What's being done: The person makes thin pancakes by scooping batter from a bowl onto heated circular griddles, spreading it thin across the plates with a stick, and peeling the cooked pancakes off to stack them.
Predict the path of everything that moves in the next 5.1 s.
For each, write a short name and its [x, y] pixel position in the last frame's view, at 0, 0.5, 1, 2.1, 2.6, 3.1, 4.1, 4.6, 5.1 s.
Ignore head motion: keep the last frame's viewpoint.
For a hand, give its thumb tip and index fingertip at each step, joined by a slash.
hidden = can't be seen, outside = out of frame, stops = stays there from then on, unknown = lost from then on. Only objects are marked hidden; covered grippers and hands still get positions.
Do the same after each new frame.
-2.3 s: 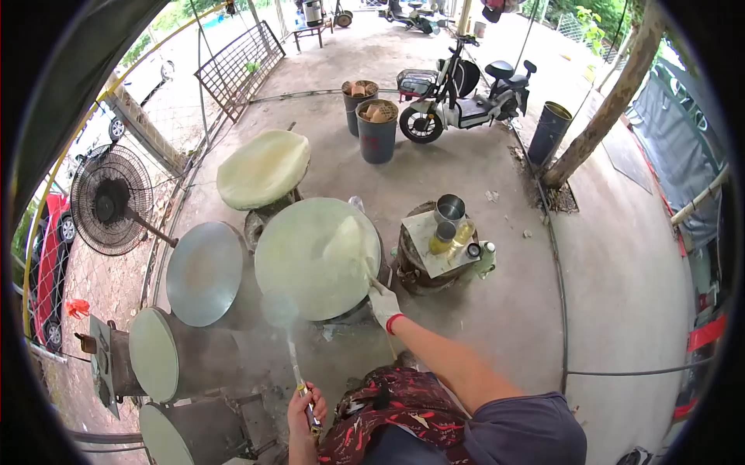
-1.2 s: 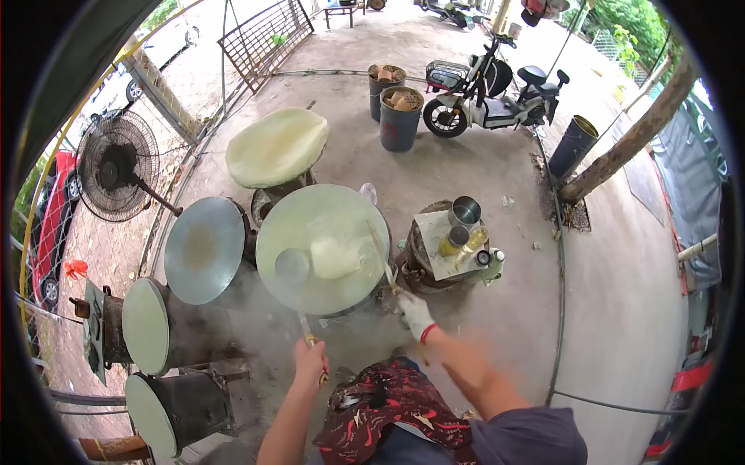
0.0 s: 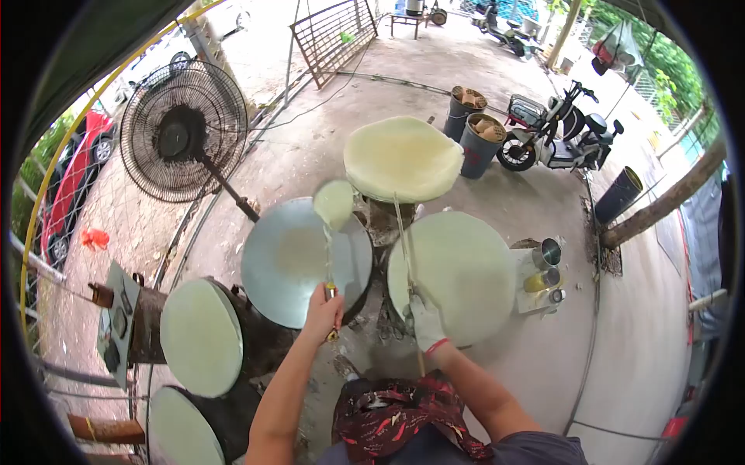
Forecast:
metal ladle with yellow handle: [329, 250] [288, 235] [261, 235] [221, 284] [192, 297] [199, 352] [229, 381] [203, 424] [204, 428]
long flat spreading stick: [410, 279] [338, 250] [334, 269] [301, 254] [308, 269] [329, 261] [327, 290] [282, 347] [299, 345]
left hand: [341, 299]/[337, 295] [275, 271]/[273, 263] [247, 279]/[244, 259] [215, 333]/[210, 315] [218, 335]/[217, 328] [232, 381]/[227, 373] [257, 416]/[255, 406] [224, 459]/[225, 450] outside/[226, 454]
right hand: [413, 299]/[411, 288] [346, 276]/[348, 269] [331, 275]/[334, 268] [312, 261]/[311, 259] [321, 262]/[319, 264] [337, 258]/[338, 263] [346, 288]/[345, 288] [280, 360]/[282, 357] [293, 358]/[298, 355]

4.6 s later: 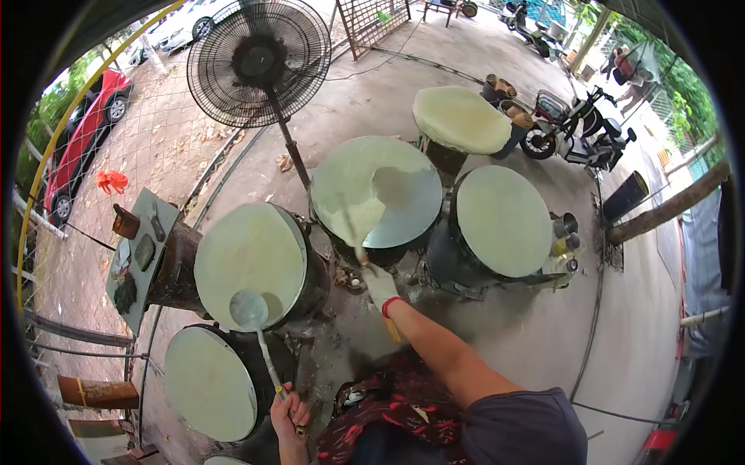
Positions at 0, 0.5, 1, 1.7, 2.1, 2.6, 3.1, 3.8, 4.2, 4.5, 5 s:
metal ladle with yellow handle: [264, 351] [263, 357] [318, 327] [386, 276] [355, 280] [361, 269] [393, 268] [387, 210] [380, 266] [285, 404] outside
long flat spreading stick: [364, 262] [382, 260] [418, 266] [444, 262] [435, 214] [444, 212] [432, 194] [446, 224] [419, 243] [346, 291] [191, 338]
left hand: [287, 396]/[289, 384] [285, 406]/[287, 392] [344, 377]/[342, 363] [413, 329]/[408, 320] [378, 336]/[374, 326] [380, 320]/[377, 312] [405, 298]/[404, 300] [404, 248]/[403, 249] [398, 293]/[397, 292] [318, 416]/[317, 415] outside
right hand: [363, 274]/[360, 274] [376, 272]/[376, 273] [424, 281]/[422, 279] [457, 267]/[452, 263] [437, 216]/[436, 207] [443, 217]/[440, 212] [437, 198]/[432, 197] [444, 232]/[438, 226] [425, 247]/[417, 241] [355, 310]/[352, 305] [199, 348]/[206, 341]

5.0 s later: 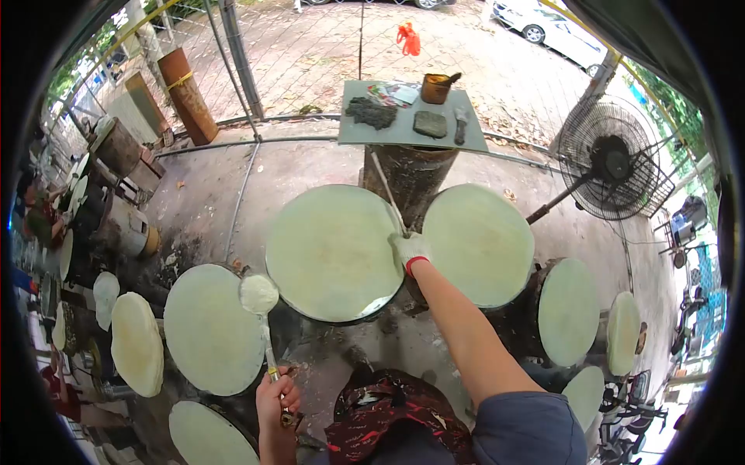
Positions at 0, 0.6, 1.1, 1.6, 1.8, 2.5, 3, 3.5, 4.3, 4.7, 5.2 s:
metal ladle with yellow handle: [267, 339] [287, 351] [381, 332] [307, 411] [256, 464] outside outside outside outside outside hidden
long flat spreading stick: [399, 221] [501, 212] [542, 248] [481, 199] [264, 313] [59, 381] [142, 392] [140, 408] outside outside hidden
thin round pancake: [335, 252] [418, 233] [481, 246] [467, 249] [328, 286] [113, 349] [133, 346] stops
thin round pancake: [477, 245] [477, 245] [473, 252] [466, 263] [334, 300] [112, 357] hidden hidden hidden hidden hidden
left hand: [283, 377]/[284, 370] [298, 375]/[301, 371] [383, 363]/[390, 357] [326, 436]/[327, 429] outside outside outside outside outside outside unknown
right hand: [397, 236]/[402, 238] [489, 230]/[487, 229] [537, 255]/[539, 256] [493, 236]/[493, 228] [322, 350]/[328, 328] [73, 377]/[70, 365] [138, 381]/[140, 379] [147, 403]/[143, 396] outside outside unknown

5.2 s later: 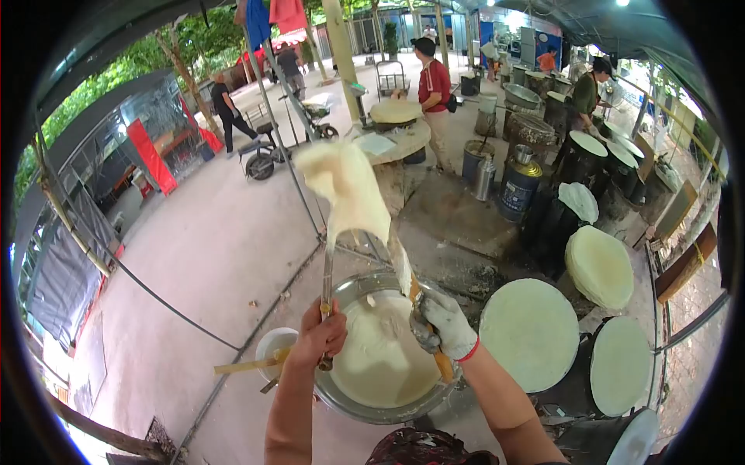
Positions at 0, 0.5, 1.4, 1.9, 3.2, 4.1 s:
metal ladle with yellow handle: [329, 250] [559, 422] hidden hidden hidden hidden
long flat spreading stick: [410, 285] [573, 421] hidden hidden hidden hidden
left hand: [343, 317]/[337, 316] [531, 460]/[525, 462] unknown
right hand: [426, 304]/[412, 295] [575, 448]/[570, 435] unknown

